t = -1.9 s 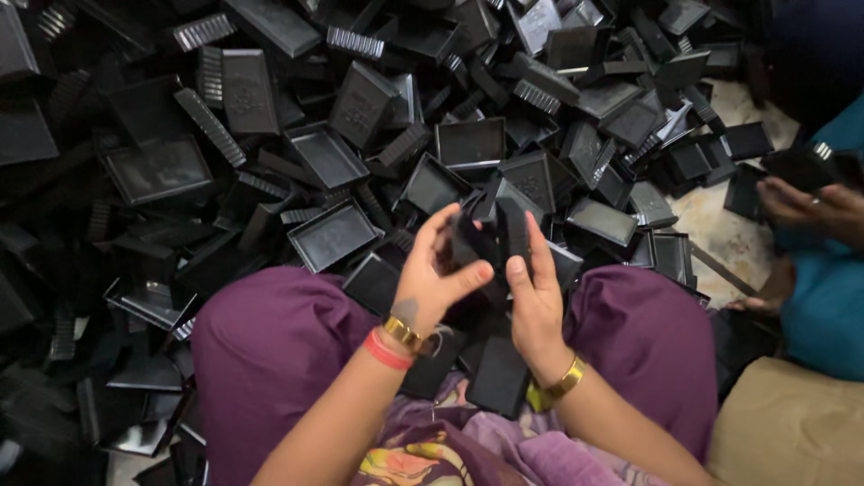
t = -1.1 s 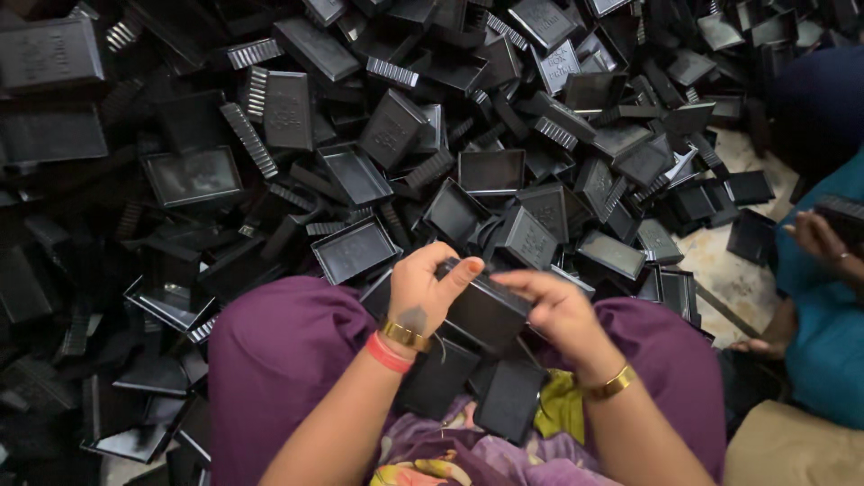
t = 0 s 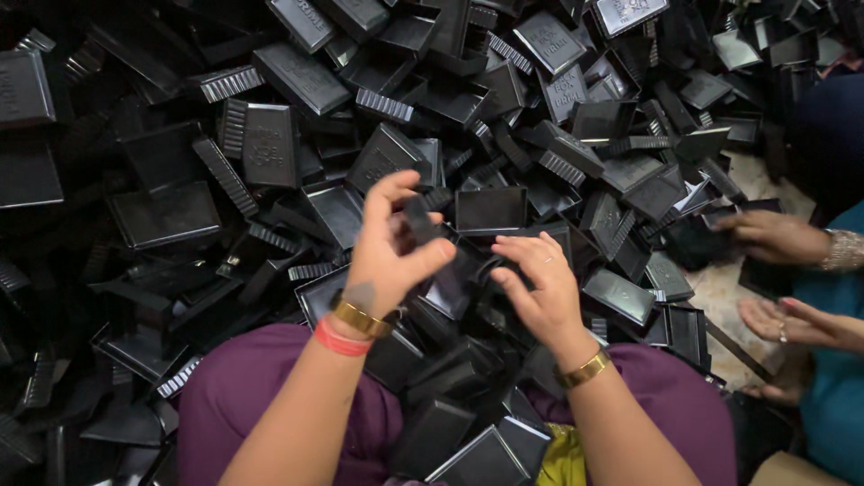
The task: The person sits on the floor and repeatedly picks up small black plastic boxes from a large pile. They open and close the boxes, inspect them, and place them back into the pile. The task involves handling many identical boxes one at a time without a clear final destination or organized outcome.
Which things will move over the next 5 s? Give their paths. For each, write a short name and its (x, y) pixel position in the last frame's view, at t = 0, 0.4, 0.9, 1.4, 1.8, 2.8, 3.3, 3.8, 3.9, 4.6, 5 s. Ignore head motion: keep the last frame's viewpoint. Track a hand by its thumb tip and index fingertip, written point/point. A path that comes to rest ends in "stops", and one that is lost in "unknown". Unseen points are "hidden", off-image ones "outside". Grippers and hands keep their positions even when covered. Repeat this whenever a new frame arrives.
black plastic box half: (421, 227) (437, 293) (453, 301) (462, 292) (460, 306) (400, 388) stops
black ribbed box half: (506, 277) (508, 272) (494, 264) (478, 270) (471, 292) hidden hidden hidden hidden hidden hidden
glossy black box lid: hidden hidden hidden hidden hidden (437, 271) (437, 271) (437, 271) (437, 271) (433, 240) (338, 229)
black plastic box base: hidden hidden hidden hidden hidden (509, 278) (509, 278) (509, 278) (509, 278) (506, 281) (541, 287)
left hand: (451, 253)/(419, 186) (461, 286)/(456, 239) (473, 302)/(461, 216) (472, 286)/(452, 217) (467, 266)/(446, 252) unknown
right hand: (500, 273)/(502, 248) (492, 273)/(514, 231) (521, 279)/(499, 237) (484, 289)/(475, 255) (475, 336)/(470, 288) unknown

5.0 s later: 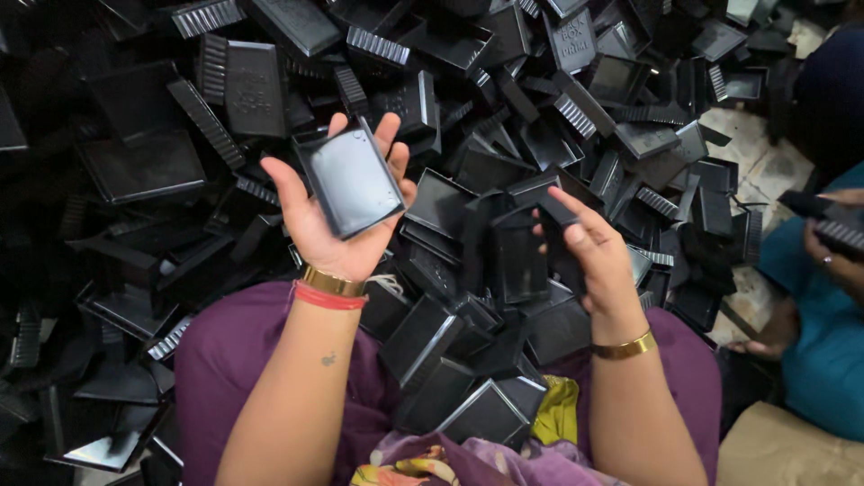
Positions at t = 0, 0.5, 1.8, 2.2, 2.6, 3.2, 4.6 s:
glossy black box lid: (351, 178) (495, 242) (458, 416) stops
black ribbed box lid: (439, 203) (439, 203) (441, 194) (399, 152) (355, 138) (486, 227) (537, 418)
black plastic box base: (520, 259) (520, 259) (520, 259) (520, 259) (458, 223) (503, 230) hidden
left hand: (270, 160)/(340, 120) (513, 267)/(492, 195) (434, 204)/(420, 156) (368, 186)/(358, 150) (375, 189)/(367, 120) (492, 233)/(481, 179) (435, 203)/(444, 167)
right hand: (576, 225)/(556, 190) (582, 219)/(557, 199) (534, 219)/(567, 189) (538, 220)/(559, 192) (458, 243)/(472, 232) (521, 233)/(523, 194) (511, 213)/(548, 163)

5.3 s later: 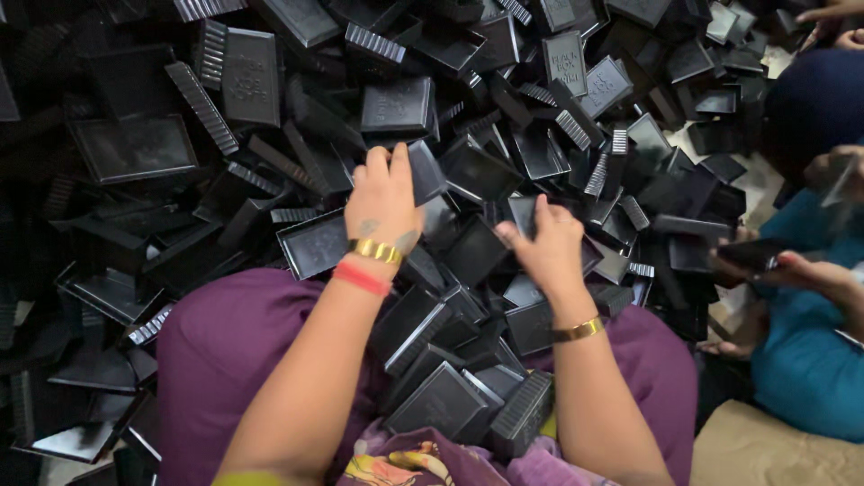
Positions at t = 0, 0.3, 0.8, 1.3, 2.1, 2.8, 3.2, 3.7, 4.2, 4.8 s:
black plastic box lid: (421, 171) (457, 221) (467, 228) (392, 402) stops
black plastic box base: (524, 216) (539, 201) (482, 225) hidden hidden hidden hidden hidden hidden hidden
black embossed box half: hidden hidden hidden (434, 206) (428, 201) (457, 171) (483, 208) (478, 214) (466, 233) (515, 340)
black ribbed box half: (475, 250) (475, 250) (475, 250) (475, 250) (494, 284) (517, 244) (501, 212) (522, 204) (475, 223) hidden
black plastic box base: hidden hidden hidden hidden hidden hidden (560, 235) (560, 235) (560, 235) (550, 214)
left hand: (410, 201)/(399, 146) (466, 221)/(462, 186) (489, 219)/(443, 184) (409, 193)/(406, 156) (401, 182)/(406, 166) (460, 208)/(439, 177) (488, 234)/(469, 187) (482, 233)/(461, 176) (469, 208)/(444, 195) (426, 225)/(428, 162)
right hand: (507, 227)/(546, 191) (527, 215)/(549, 174) (475, 263)/(480, 222) (506, 234)/(531, 219) (496, 270)/(505, 253) (509, 268)/(518, 217) (501, 239)/(511, 195) (528, 222)/(532, 186) (480, 259)/(476, 230) (535, 238)/(578, 194)

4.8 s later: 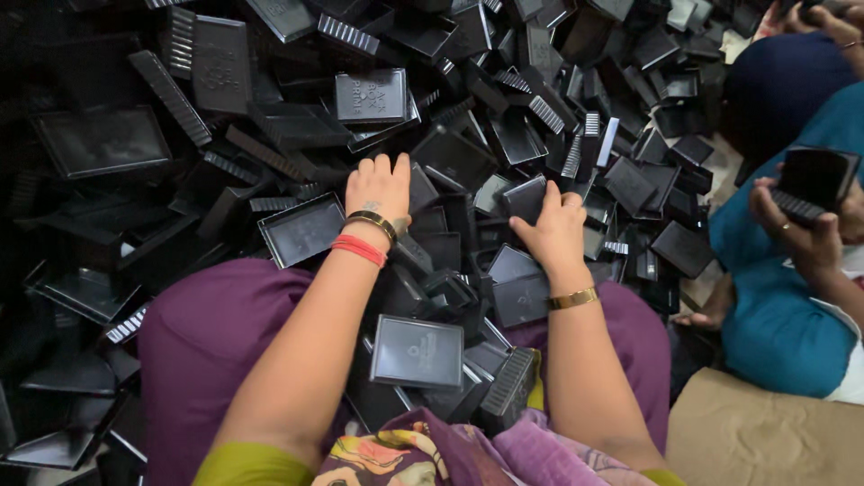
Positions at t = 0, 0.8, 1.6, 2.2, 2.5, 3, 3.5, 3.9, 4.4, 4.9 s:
black embossed box lid: (412, 189) (459, 206) (433, 333) stops
black plastic box base: (527, 200) (472, 205) hidden hidden hidden hidden hidden hidden hidden hidden
black plastic box base: hidden hidden (487, 229) (557, 183) (552, 185) (551, 191) (517, 182) (482, 191) (491, 193) (502, 191)
black embossed box lid: (370, 96) (370, 96) (370, 96) (370, 96) (370, 96) (370, 96) (370, 96) (370, 96) (374, 95) (403, 176)
left hand: (407, 216)/(405, 152) (475, 242)/(440, 157) (427, 216)/(415, 193) (431, 212)/(430, 170) (434, 223)/(456, 199) (446, 230)/(445, 222) (379, 128)/(380, 121) (424, 175)/(422, 155) (404, 166)/(391, 124) (426, 189)/(423, 172)
right hand: (513, 224)/(552, 180) (493, 225)/(487, 196) (470, 233)/(485, 217) (606, 189)/(557, 166) (582, 191)/(550, 180) (582, 190)/(551, 180) (547, 180)/(523, 177) (502, 197)/(497, 185) (515, 200)/(502, 197) (505, 213)/(500, 186)

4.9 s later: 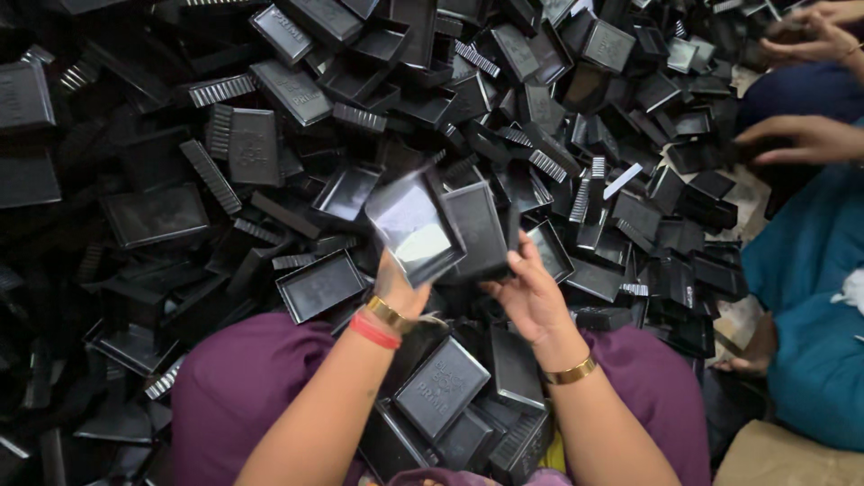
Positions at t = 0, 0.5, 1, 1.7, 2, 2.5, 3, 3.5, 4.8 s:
black plastic box base: (512, 236) (498, 242) (477, 249) hidden hidden hidden hidden hidden hidden
black embossed box lid: (414, 227) (487, 242) (467, 250) (470, 424) (470, 424) (470, 424) (470, 424) (470, 424) hidden
black plastic box base: hidden hidden hidden hidden (440, 208) (510, 244) (510, 243) (516, 240) (484, 263)
black embossed box lid: (254, 147) (254, 147) (254, 147) (254, 147) (254, 147) (254, 147) (267, 126) (287, 135) hidden
left hand: (439, 237)/(437, 221) (486, 254)/(476, 221) (464, 252)/(433, 210) (467, 271)/(453, 247) (442, 247)/(439, 222) (442, 240)/(443, 209) (253, 162)/(204, 157) (282, 252)/(254, 228) (373, 205)/(350, 154)
right hand: (514, 258)/(510, 231) (483, 275)/(503, 228) (484, 270)/(486, 236) (612, 238)/(564, 248) (497, 270)/(479, 249) (541, 248)/(496, 235) (535, 237)/(497, 231) (542, 236)/(502, 228) (502, 258)/(481, 253)

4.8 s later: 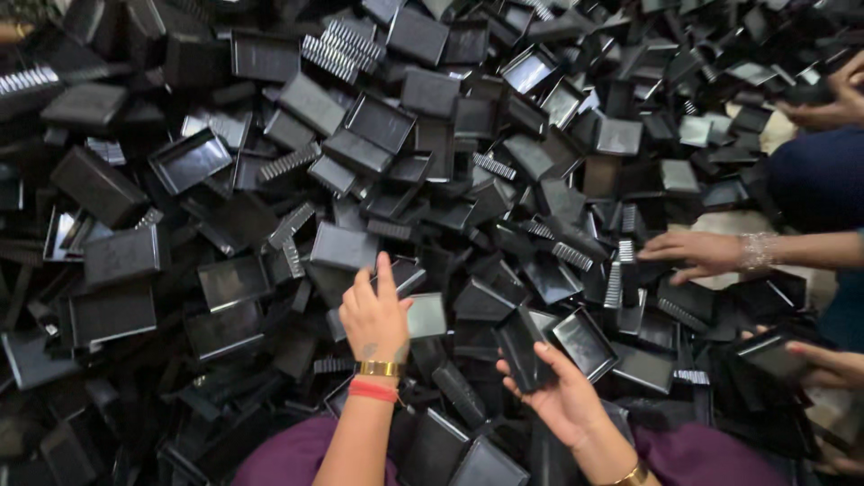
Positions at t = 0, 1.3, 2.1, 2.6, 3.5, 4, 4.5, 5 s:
black plastic box base: (524, 351) (493, 336) (505, 367) hidden hidden hidden hidden hidden
black ribbed box lid: (391, 281) (512, 342) (510, 352) outside hidden hidden hidden hidden
black plastic box base: hidden hidden hidden (448, 309) (528, 350) (536, 352) (532, 357) (528, 364)
black plastic box lid: hidden (363, 316) (363, 316) (363, 316) (388, 322) (483, 347) (499, 354) (512, 369)
left hand: (411, 301)/(388, 258) (502, 347)/(464, 306) (460, 296)/(463, 326) (441, 318)/(437, 305) (406, 339)/(379, 309) (533, 391)/(498, 306) (537, 389)/(506, 309) (510, 350)/(495, 336)
right hand: (541, 345)/(519, 341) (512, 389)/(521, 333) (516, 389)/(520, 354) (538, 363)/(522, 337) (556, 344)/(517, 340) (546, 377)/(535, 338) (543, 370)/(530, 338) (559, 369)/(545, 344)

